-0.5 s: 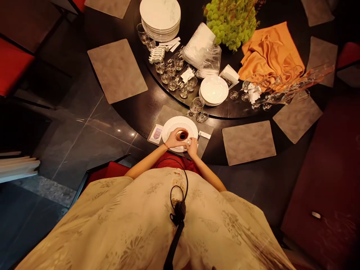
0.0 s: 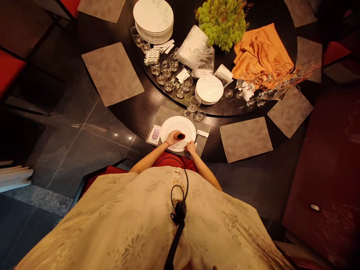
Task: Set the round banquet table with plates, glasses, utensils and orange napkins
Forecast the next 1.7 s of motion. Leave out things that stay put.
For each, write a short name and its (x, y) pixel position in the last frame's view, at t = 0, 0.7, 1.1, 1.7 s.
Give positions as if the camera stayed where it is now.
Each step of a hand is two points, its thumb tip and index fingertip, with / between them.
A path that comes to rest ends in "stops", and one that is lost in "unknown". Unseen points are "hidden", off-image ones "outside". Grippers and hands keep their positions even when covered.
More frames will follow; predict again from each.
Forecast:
rolled orange napkin: (179, 137) (183, 130) (183, 136) (184, 133)
right hand: (187, 142)/(187, 142) (178, 137)/(181, 131) (177, 136)/(181, 131) (181, 141)/(190, 127)

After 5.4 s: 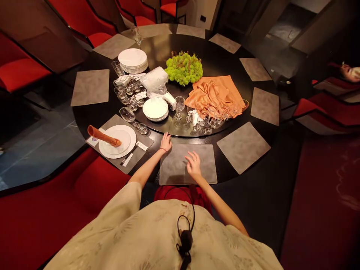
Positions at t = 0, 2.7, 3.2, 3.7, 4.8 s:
large white dinner plate: (132, 57) (132, 57) (145, 101) (152, 102) (185, 162)
left hand: (171, 143)/(171, 137) (151, 113)/(153, 110) (141, 103)/(133, 104) (148, 109)/(144, 108) (184, 146)/(184, 146)
right hand: (189, 164)/(186, 159) (216, 131)/(214, 135) (222, 132)/(219, 134) (225, 141)/(225, 141) (202, 167)/(202, 166)

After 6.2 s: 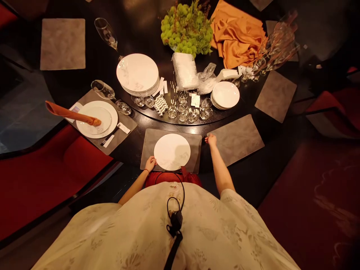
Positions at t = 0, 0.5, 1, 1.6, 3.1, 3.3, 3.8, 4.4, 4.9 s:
small white plate: (226, 94) (226, 93) (227, 125) (172, 149) stops
small clear glass: hidden hidden hidden (191, 117) (191, 117) (193, 117) (191, 129) stops
white chopstick rest: hidden hidden hidden hidden hidden hidden (159, 112) (160, 131) (191, 147)
left hand: (158, 158)/(156, 158) (159, 158)/(157, 157) (159, 159)/(157, 155) (159, 158)/(157, 154) (169, 123)/(166, 118) (175, 120)/(168, 113) (161, 116)/(160, 113) (156, 133)/(156, 133) (175, 149)/(176, 143)
right hand: (210, 134)/(206, 137) (224, 106)/(224, 107) (234, 135)/(234, 136) (181, 140)/(179, 139) (192, 124)/(199, 118) (189, 120)/(198, 116) (189, 133)/(195, 127) (188, 142)/(190, 138) (198, 148)/(195, 148)

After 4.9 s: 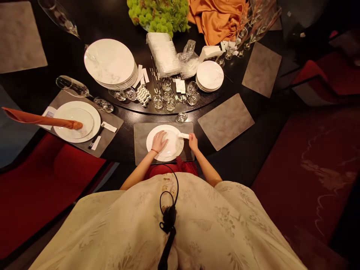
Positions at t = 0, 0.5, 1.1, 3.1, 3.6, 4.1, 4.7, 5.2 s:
pair of dark chopsticks: hidden hidden hidden (179, 94) (179, 99) (186, 142) stops
small white paper sachet: hidden hidden hidden hidden (138, 80) (158, 128) (155, 134) (155, 136)
left hand: (167, 140)/(167, 134) (147, 144)/(148, 144) (147, 144)/(147, 144) unknown
right hand: (190, 136)/(188, 136) (197, 131)/(193, 130) (188, 137)/(190, 134) (181, 104)/(181, 105) (184, 104)/(185, 105) (188, 153)/(185, 157) (182, 152)/(186, 153) (183, 153)/(185, 152)

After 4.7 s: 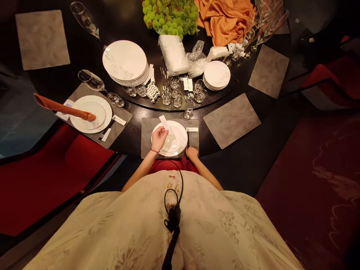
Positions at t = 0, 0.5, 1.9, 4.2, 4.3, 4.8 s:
small white paper sachet: (164, 122) (164, 123) (191, 147) stops
white wipe packet with purple print: hidden hidden hidden hidden (210, 53) (212, 44)
left hand: (168, 131)/(168, 129) (169, 131)/(168, 130) (176, 136)/(176, 134) (165, 120)/(165, 124) (165, 121)/(165, 124) (163, 119)/(164, 120)
right hand: (187, 149)/(190, 150) (187, 149)/(190, 149) (192, 148)/(192, 149) (197, 64)/(199, 65) (203, 59)/(205, 61) (227, 39)/(222, 44)

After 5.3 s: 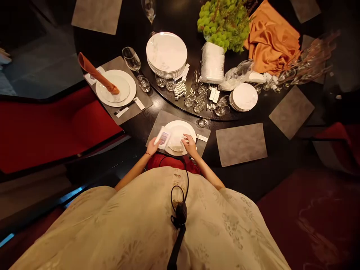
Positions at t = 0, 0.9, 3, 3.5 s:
white wipe packet with purple print: (163, 138) (155, 140) stops
tall wine glass: (149, 11) (149, 11) (163, 85) (180, 110)
left hand: (161, 141)/(161, 139) (152, 144)/(151, 140) (173, 87)/(173, 85) (185, 115)/(183, 112)
right hand: (183, 140)/(182, 135) (189, 156)/(187, 155) (222, 117)/(222, 124) (213, 120)/(215, 123)

